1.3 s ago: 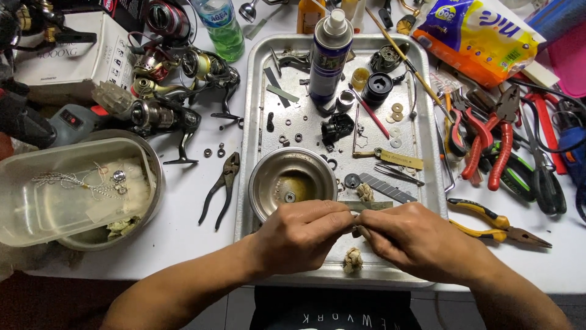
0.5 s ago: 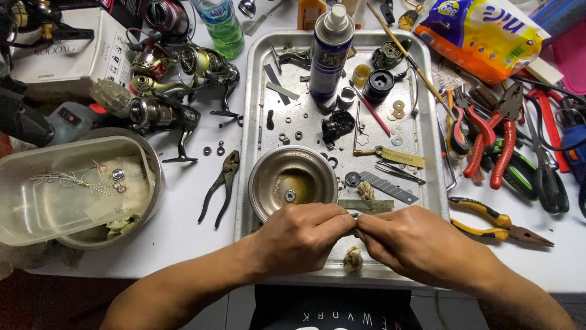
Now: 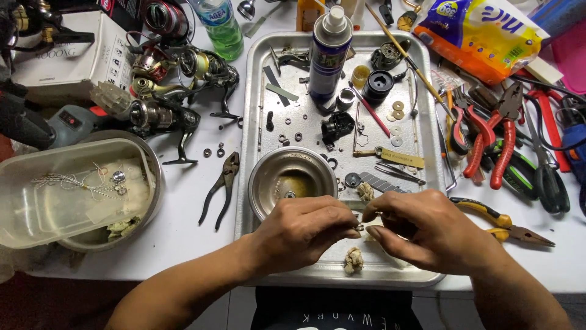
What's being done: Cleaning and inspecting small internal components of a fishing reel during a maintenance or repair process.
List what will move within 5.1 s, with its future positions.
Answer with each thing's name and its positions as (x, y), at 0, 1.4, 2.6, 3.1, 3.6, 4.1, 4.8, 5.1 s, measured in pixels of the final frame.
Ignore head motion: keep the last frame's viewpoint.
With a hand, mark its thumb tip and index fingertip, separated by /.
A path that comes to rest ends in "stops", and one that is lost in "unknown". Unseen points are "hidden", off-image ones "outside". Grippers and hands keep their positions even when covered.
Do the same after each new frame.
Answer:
small folded sandpaper piece: (381, 215) (360, 228) (358, 235) stops
left hand: (358, 234)/(356, 223) (351, 226)/(351, 217) (350, 228)/(354, 220) (349, 225)/(354, 215) (347, 224)/(353, 214) (349, 224)/(354, 214) (349, 224)/(358, 216) (351, 229)/(358, 219)
right hand: (371, 231)/(366, 220) (366, 232)/(362, 231) (363, 230)/(371, 241) (362, 228)/(353, 229) (359, 229)/(359, 233) (358, 229)/(363, 234) (358, 233)/(360, 237) (361, 235)/(368, 239)

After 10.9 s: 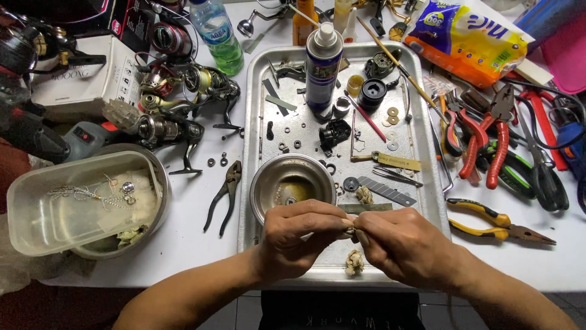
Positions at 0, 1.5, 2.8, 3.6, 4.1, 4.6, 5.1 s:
small metal reel part: (351, 231) (342, 221) (349, 217) (349, 223) stops
small folded sandpaper piece: (355, 237) (370, 220) (379, 226) (358, 228) stops
left hand: (346, 233)/(349, 224) (342, 226)/(345, 218) (346, 223)/(347, 212) (348, 226)/(349, 215) (346, 226)/(350, 214) (348, 233)/(351, 219) (347, 228)/(351, 220)
right hand: (358, 234)/(363, 240) (371, 226)/(354, 217) (363, 228)/(353, 219) (359, 229)/(355, 227) (359, 231)/(355, 231) (365, 231)/(361, 230) (362, 235)/(358, 228)

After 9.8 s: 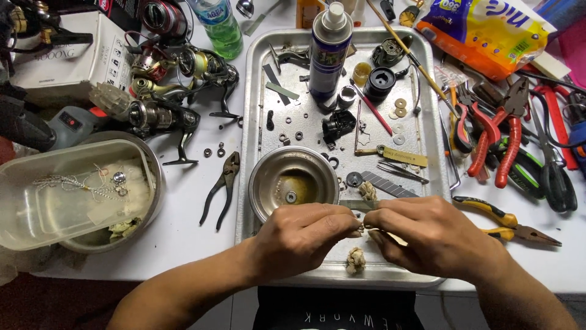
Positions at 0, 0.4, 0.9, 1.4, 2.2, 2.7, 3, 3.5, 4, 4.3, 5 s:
small folded sandpaper piece: (374, 230) (381, 223) (384, 215) (377, 231) (360, 238) stops
right hand: (380, 232)/(369, 225) (366, 231)/(364, 220) (368, 232)/(365, 218) (374, 242)/(363, 230) (366, 238)/(357, 235) (369, 236)/(355, 236) (365, 238)/(356, 237) (365, 237)/(372, 243) (365, 236)/(369, 241) (364, 237)/(370, 242) (366, 236)/(379, 247)

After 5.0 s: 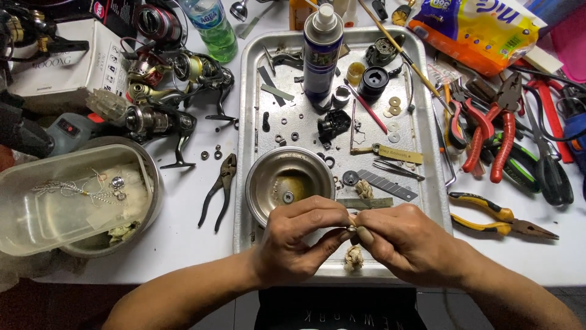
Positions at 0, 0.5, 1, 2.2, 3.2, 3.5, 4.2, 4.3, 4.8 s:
small folded sandpaper piece: (355, 237) (355, 237) (355, 237) (357, 237) (357, 228) (360, 224) (390, 239) (390, 238) (376, 222)
left hand: (352, 234)/(351, 222) (353, 233)/(352, 220) (352, 233)/(351, 220) (351, 231)/(353, 220) (348, 231)/(350, 221) (349, 232)/(351, 222) (337, 236)/(351, 231) (339, 233)/(349, 229) (343, 226)/(343, 217)
right hand: (361, 234)/(375, 245) (359, 233)/(374, 243) (358, 232)/(373, 244) (360, 235)/(373, 243) (363, 226)/(360, 224) (367, 225)/(360, 225) (363, 241)/(362, 235) (365, 242)/(363, 235) (376, 228)/(362, 220)

